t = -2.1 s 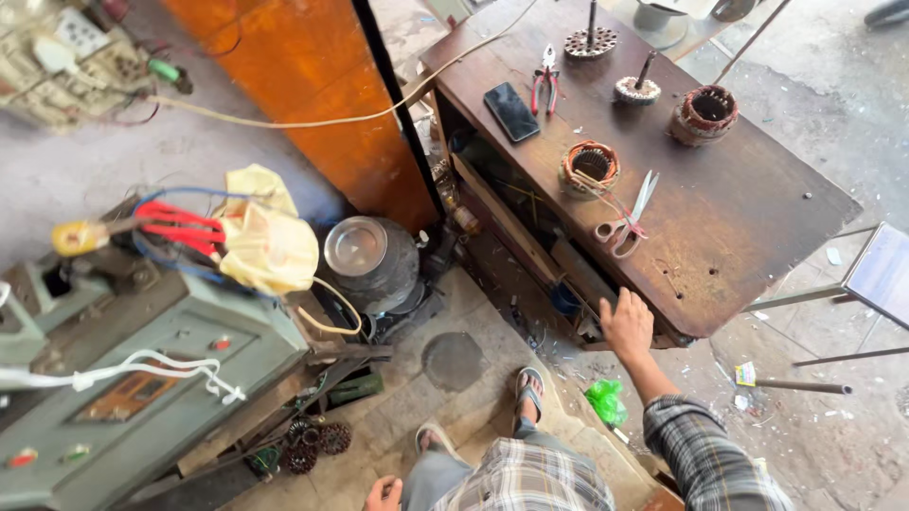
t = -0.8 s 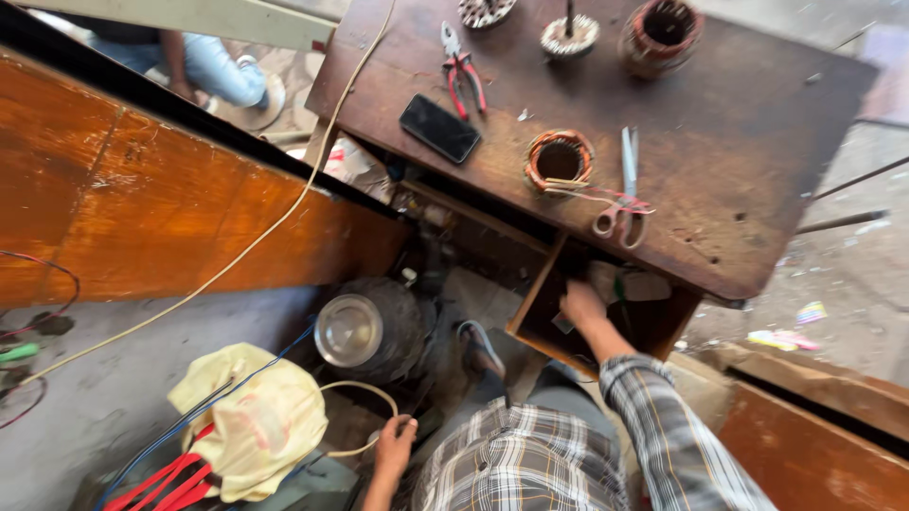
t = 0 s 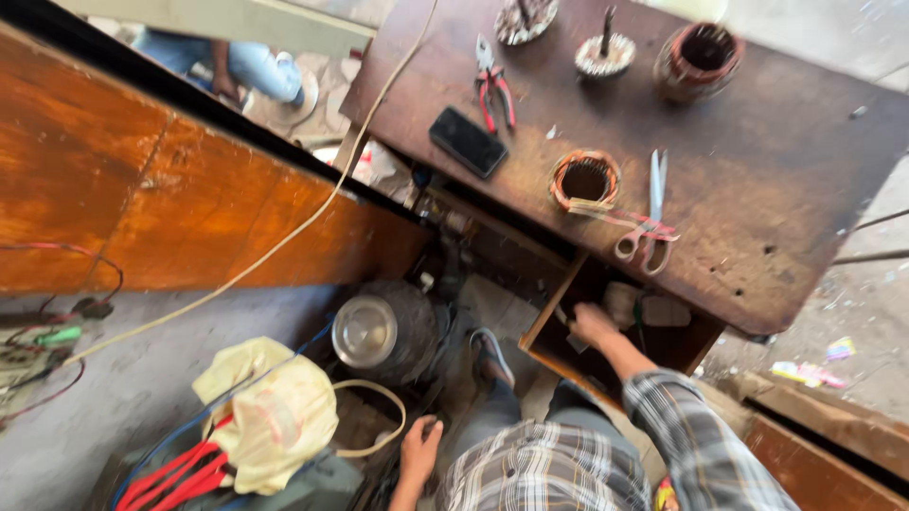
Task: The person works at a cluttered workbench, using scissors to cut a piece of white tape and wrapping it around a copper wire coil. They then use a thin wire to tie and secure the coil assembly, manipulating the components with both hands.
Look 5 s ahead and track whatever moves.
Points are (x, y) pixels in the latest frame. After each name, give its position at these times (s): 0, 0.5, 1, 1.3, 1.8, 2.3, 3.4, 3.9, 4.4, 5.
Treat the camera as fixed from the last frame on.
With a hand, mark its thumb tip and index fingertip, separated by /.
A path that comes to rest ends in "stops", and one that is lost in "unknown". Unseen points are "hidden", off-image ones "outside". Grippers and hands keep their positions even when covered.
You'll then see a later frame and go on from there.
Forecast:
roll of white tape: hidden (571, 310) (533, 334) (523, 345) (512, 341) (529, 335) (572, 377) (620, 364) (731, 311) (756, 264)
piece of white tape: hidden hidden hidden hidden hidden hidden (565, 365) (630, 355) (625, 296) (593, 278)
left hand: (442, 418)/(436, 411) (489, 345)/(490, 337) (533, 379)/(527, 352) (509, 368)/(524, 337) (523, 380)/(519, 330) (522, 357)/(529, 331) (567, 381)/(549, 362) (627, 361)/(596, 351) (639, 296)/(610, 278) (579, 247)/(595, 252)
right hand: (561, 318)/(564, 313) (582, 335)/(576, 322) (562, 318)/(545, 326) (545, 359)/(535, 334) (535, 361)/(534, 344) (536, 365)/(547, 317) (587, 382)/(594, 360) (638, 372)/(644, 358) (709, 323)/(719, 321) (600, 282)/(601, 263)

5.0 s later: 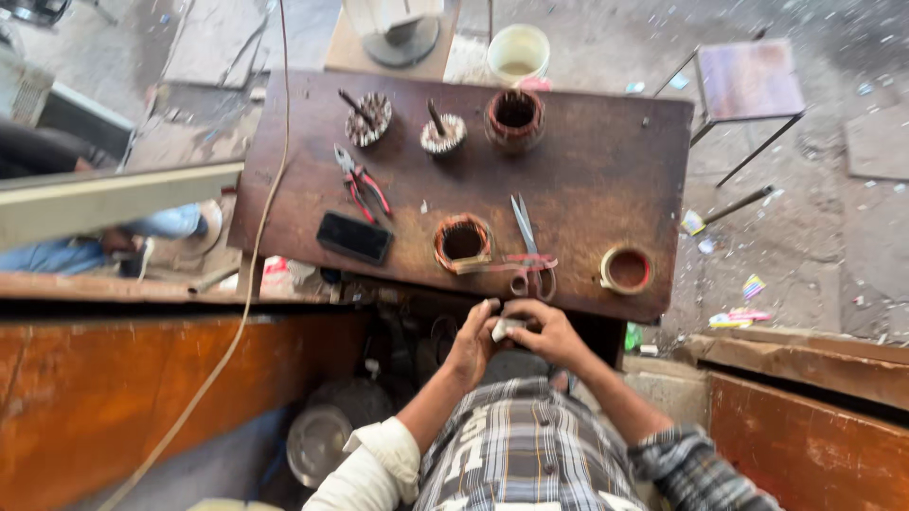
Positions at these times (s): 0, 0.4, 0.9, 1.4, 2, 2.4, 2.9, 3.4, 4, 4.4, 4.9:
piece of white tape: (504, 328) (515, 279) (493, 302) (473, 314) (476, 299) (469, 281) (463, 279) (468, 275) (477, 272) stops
left hand: (481, 306)/(499, 303) (468, 285)/(461, 254) (464, 281)/(469, 265) (444, 283)/(440, 263) (468, 293)/(468, 293) (471, 298)/(473, 298) (463, 291)/(444, 271) (462, 278)/(455, 276) (462, 284)/(467, 268) (473, 283)/(468, 269) (460, 281)/(466, 270)
right hand: (511, 330)/(506, 312) (520, 276)/(525, 268) (498, 301)/(500, 294) (480, 311)/(482, 305) (482, 296)/(492, 294) (475, 276)/(486, 274) (470, 274)/(483, 273) (478, 274)/(483, 266) (494, 273)/(486, 262) (516, 274)/(487, 256) (513, 274)/(489, 261)

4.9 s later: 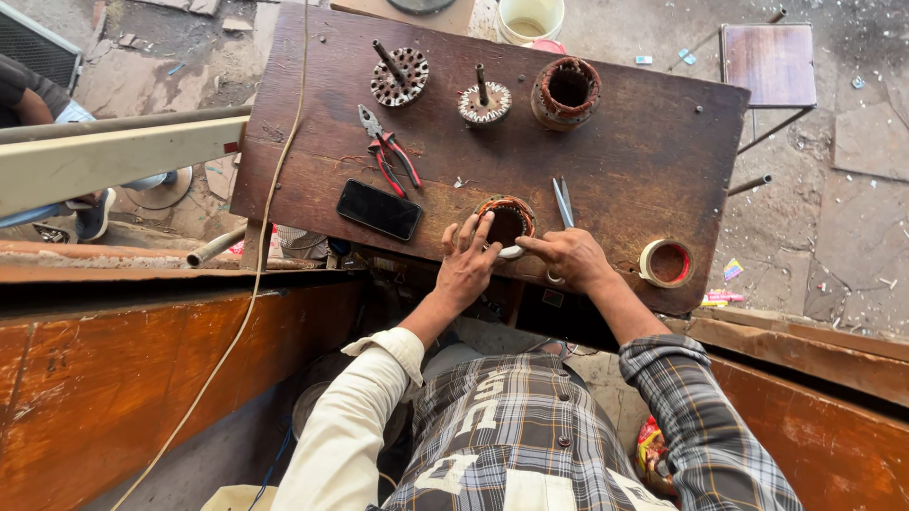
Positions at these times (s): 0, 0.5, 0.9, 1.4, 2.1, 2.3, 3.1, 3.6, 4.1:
left hand: (488, 256)/(496, 246) (496, 258)/(501, 248) (469, 257)/(459, 245) (462, 258)/(475, 266) (493, 270)/(494, 270) (495, 264)/(490, 262) (487, 258)/(501, 245) (490, 269)/(505, 243) (488, 266)/(505, 238)
right hand: (543, 253)/(520, 237) (511, 267)/(513, 244) (522, 272)/(534, 249) (490, 288)/(497, 276) (496, 280)/(498, 265) (500, 278)/(501, 263) (514, 263)/(520, 252) stops

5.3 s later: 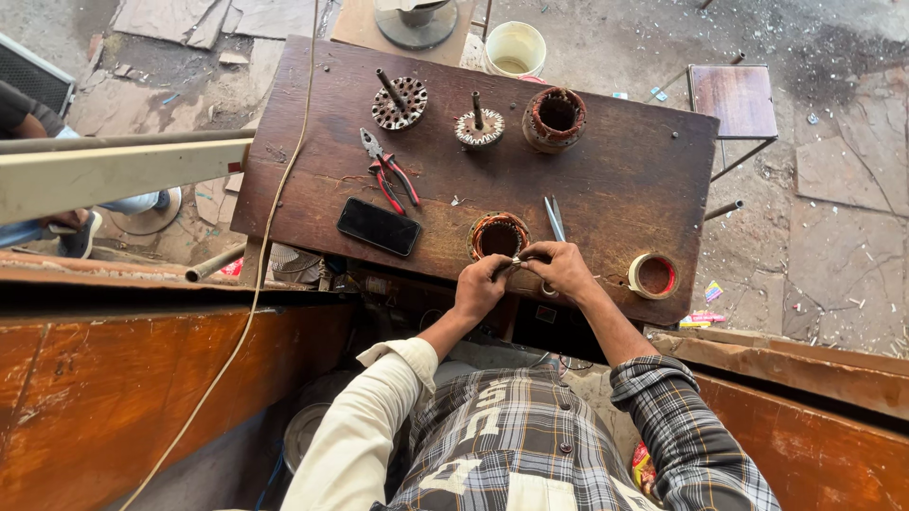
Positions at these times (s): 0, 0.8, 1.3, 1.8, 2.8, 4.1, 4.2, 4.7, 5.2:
wooden drawer: (568, 329) (568, 329) (568, 329) (568, 329) (571, 344) (602, 352) stops
spool of white thread: hidden hidden hidden hidden hidden (578, 379) (617, 370) (616, 363) (555, 334)
length of white thread: hidden hidden hidden hidden hidden hidden hidden (535, 347) (513, 350)
left hand: (511, 270)/(511, 260) (509, 270)/(507, 262) (509, 268)/(506, 261) (507, 266)/(508, 258) (421, 353)/(412, 341) (544, 335)/(575, 349) (564, 355)/(579, 375) (498, 333)/(499, 348) (471, 360)/(476, 366)
right hand: (524, 265)/(521, 255) (560, 317)/(563, 309) (530, 292)/(544, 282) (516, 237)/(528, 228) (530, 364)/(550, 363) (605, 400)/(565, 348) (644, 390)/(598, 345) (616, 373)/(613, 346) (541, 355)/(569, 330)

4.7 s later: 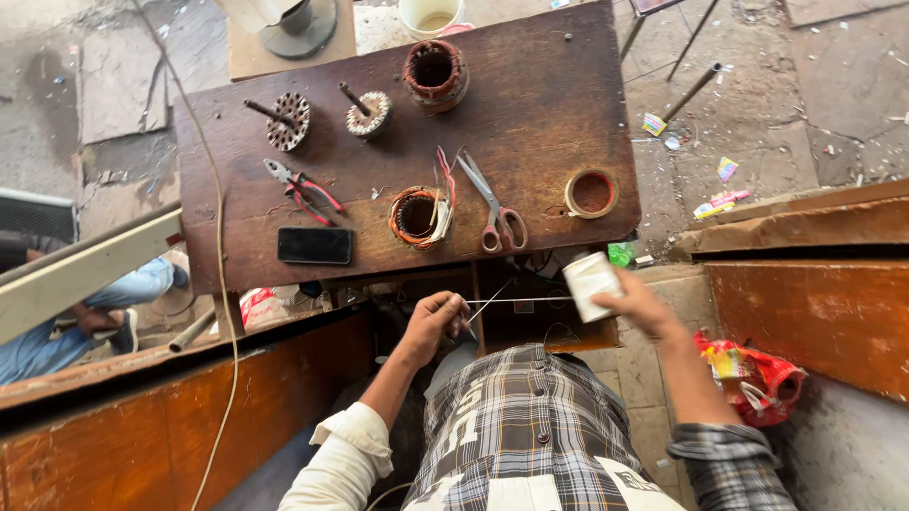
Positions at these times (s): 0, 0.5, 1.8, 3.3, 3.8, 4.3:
scissors: (494, 207) (494, 207) (494, 207) (445, 293) (443, 306) (467, 286)
spool of white thread: (594, 287) (533, 277) hidden hidden hidden hidden
length of white thread: (504, 299) (470, 312) (432, 352) (371, 337) (437, 275) (470, 281)
left hand: (460, 300)/(468, 313) (430, 336)/(439, 339) (395, 349)/(403, 341) (295, 411)/(309, 404) (435, 278)/(432, 252) (462, 290)/(470, 283)
right hand: (592, 298)/(589, 270) (524, 302)/(548, 268) (452, 313)/(437, 302) (467, 316)/(451, 294) (474, 316)/(450, 300) (512, 277)/(478, 301)

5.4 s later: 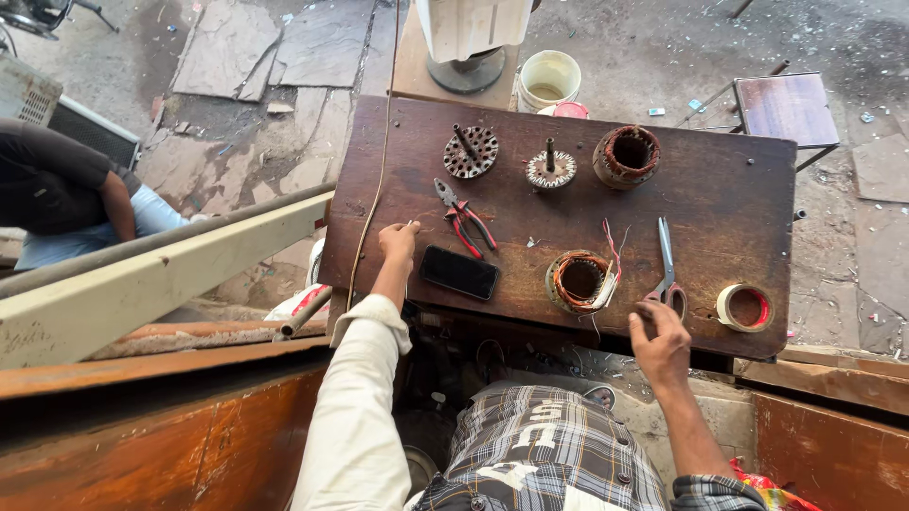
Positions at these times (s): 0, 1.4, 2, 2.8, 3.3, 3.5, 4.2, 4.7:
length of white thread: (594, 326) (557, 316) (586, 319) (598, 325) (602, 327) (604, 328) (609, 326) (630, 342)
left hand: (420, 218)/(415, 223) (545, 288)/(548, 273) (513, 288)/(524, 289) (563, 271)/(574, 276) (554, 280)/(567, 290) (534, 281)/(551, 289) (622, 325)/(627, 332) (606, 337)/(615, 347)
right hand: (635, 314)/(642, 303) (582, 314)/(576, 305) (581, 331)/(574, 326) (603, 343)/(591, 337) (630, 339)/(626, 332) (680, 326)/(675, 321) (617, 316)/(602, 310) (699, 274)/(688, 268)

